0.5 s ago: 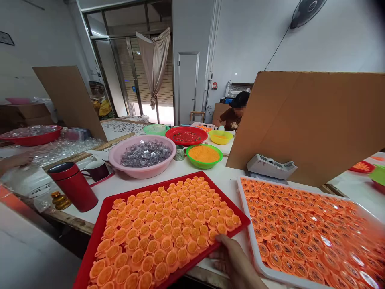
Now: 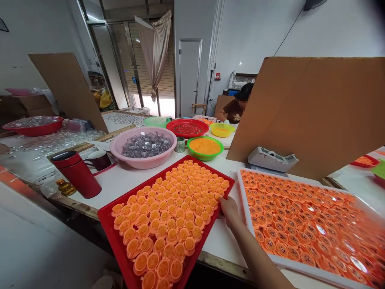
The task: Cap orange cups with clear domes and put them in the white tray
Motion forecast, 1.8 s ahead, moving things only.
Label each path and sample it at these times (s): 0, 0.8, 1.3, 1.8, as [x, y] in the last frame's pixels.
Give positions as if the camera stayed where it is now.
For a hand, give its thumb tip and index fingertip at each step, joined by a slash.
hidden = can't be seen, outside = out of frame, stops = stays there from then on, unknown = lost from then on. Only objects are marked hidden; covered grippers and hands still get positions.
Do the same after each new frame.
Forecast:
red rectangular tray of orange cups: [174, 207] [185, 203] [189, 204] [183, 202]
right hand: [217, 193]/[216, 196] [221, 216]/[216, 206] [227, 215]/[219, 199] [214, 210]/[209, 198]

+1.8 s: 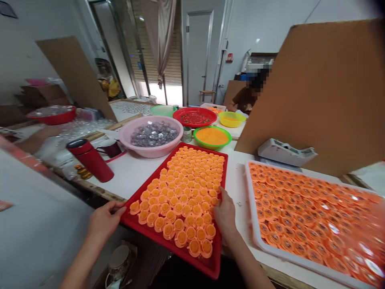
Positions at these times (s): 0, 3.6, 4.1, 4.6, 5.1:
red rectangular tray of orange cups: [186, 191] hidden [198, 181] stops
handful of clear domes: hidden hidden hidden [255, 177] [226, 174]

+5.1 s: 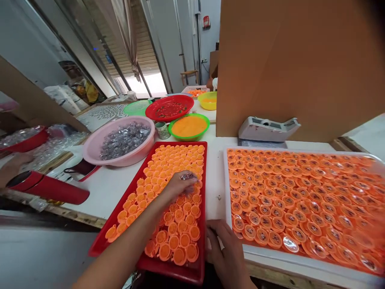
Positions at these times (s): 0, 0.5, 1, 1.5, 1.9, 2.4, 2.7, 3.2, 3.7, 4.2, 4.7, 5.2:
handful of clear domes: [188, 180] [177, 183] [168, 187] stops
orange cup: hidden hidden hidden hidden hidden hidden [179, 225] [175, 221] [172, 219] [168, 218] [172, 213] [168, 214]
clear dome: hidden hidden hidden [191, 206] [192, 220] [198, 236] hidden hidden hidden [185, 220] [182, 214] [186, 207]
left hand: [200, 178]/[197, 179] [173, 186]/[175, 175] [156, 185]/[161, 183] [162, 194]/[163, 191] [160, 197]/[166, 192] [178, 229]/[178, 231] [177, 230]/[178, 228] [173, 228]/[175, 224] [169, 224]/[173, 218] [166, 225]/[169, 218] [175, 218]/[178, 213] [170, 221]/[171, 213]
right hand: [211, 230]/[203, 227] [191, 199]/[185, 198] [182, 191]/[179, 194] [191, 198]/[194, 200] [193, 211]/[199, 212] [200, 229]/[204, 228] [198, 232]/[186, 222] [200, 229]/[194, 224] [199, 225]/[195, 233] [189, 219]/[183, 222] [179, 212]/[180, 219] [185, 204]/[186, 205]

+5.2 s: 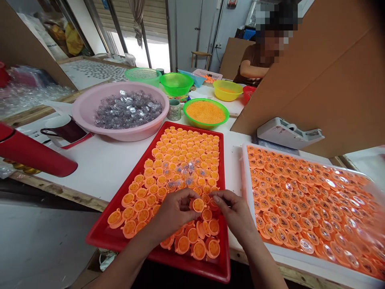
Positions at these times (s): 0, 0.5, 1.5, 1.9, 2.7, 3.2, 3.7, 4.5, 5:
orange cup: [198, 206] [200, 203] [198, 191] [199, 192] [205, 195] [206, 191] [205, 189] [342, 187] hidden
clear dome: [212, 199] [207, 194] [214, 194] [210, 196] [206, 194] [206, 189] [205, 188] [343, 185] hidden
left hand: [201, 214]/[201, 204] [204, 212]/[200, 202] [198, 188]/[201, 183] [201, 190]/[202, 184] [204, 189]/[207, 186] [206, 195]/[205, 186] [206, 191]/[200, 185] unknown
right hand: [214, 196]/[210, 197] [207, 193]/[208, 193] [217, 190]/[216, 187] [214, 194]/[214, 194] [208, 193]/[209, 194] [210, 195]/[213, 193] [208, 196]/[206, 188] [343, 172]/[334, 177] unknown

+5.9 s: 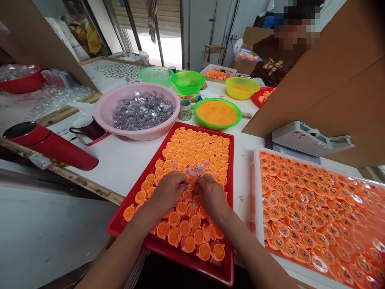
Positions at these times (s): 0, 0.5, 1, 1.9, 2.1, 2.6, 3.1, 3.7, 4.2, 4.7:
orange cup: hidden hidden hidden hidden [190, 211] [203, 198] [203, 200] [204, 200] [207, 197] [209, 200]
clear dome: hidden [209, 185] [197, 195] [209, 197] [206, 206] [211, 206] [215, 199] [208, 199] stops
left hand: [184, 186]/[188, 191] [190, 210]/[188, 210] [191, 198]/[195, 198] [184, 213]/[186, 215] [188, 213]/[189, 215] [204, 204]/[211, 194] [204, 208]/[206, 192] [203, 197]/[207, 191] [208, 202]/[213, 192] [212, 207]/[212, 195]
right hand: [198, 186]/[195, 188] [213, 187]/[214, 191] [200, 198]/[200, 202] [209, 200]/[214, 204] [208, 204]/[211, 208] [209, 205]/[211, 208] [215, 197]/[217, 200] [209, 198]/[210, 199] [209, 199]/[211, 202] [214, 203]/[214, 204]

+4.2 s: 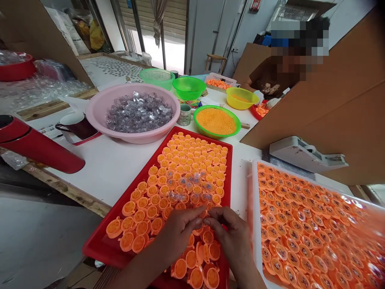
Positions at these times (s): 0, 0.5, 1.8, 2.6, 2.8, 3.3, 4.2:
orange cup: [204, 214] [206, 217] [328, 213] hidden hidden hidden hidden
clear dome: [204, 213] [206, 216] [329, 211] hidden hidden hidden hidden
right hand: [206, 216]/[208, 220] [212, 221]/[211, 223] [337, 211]/[327, 215] unknown

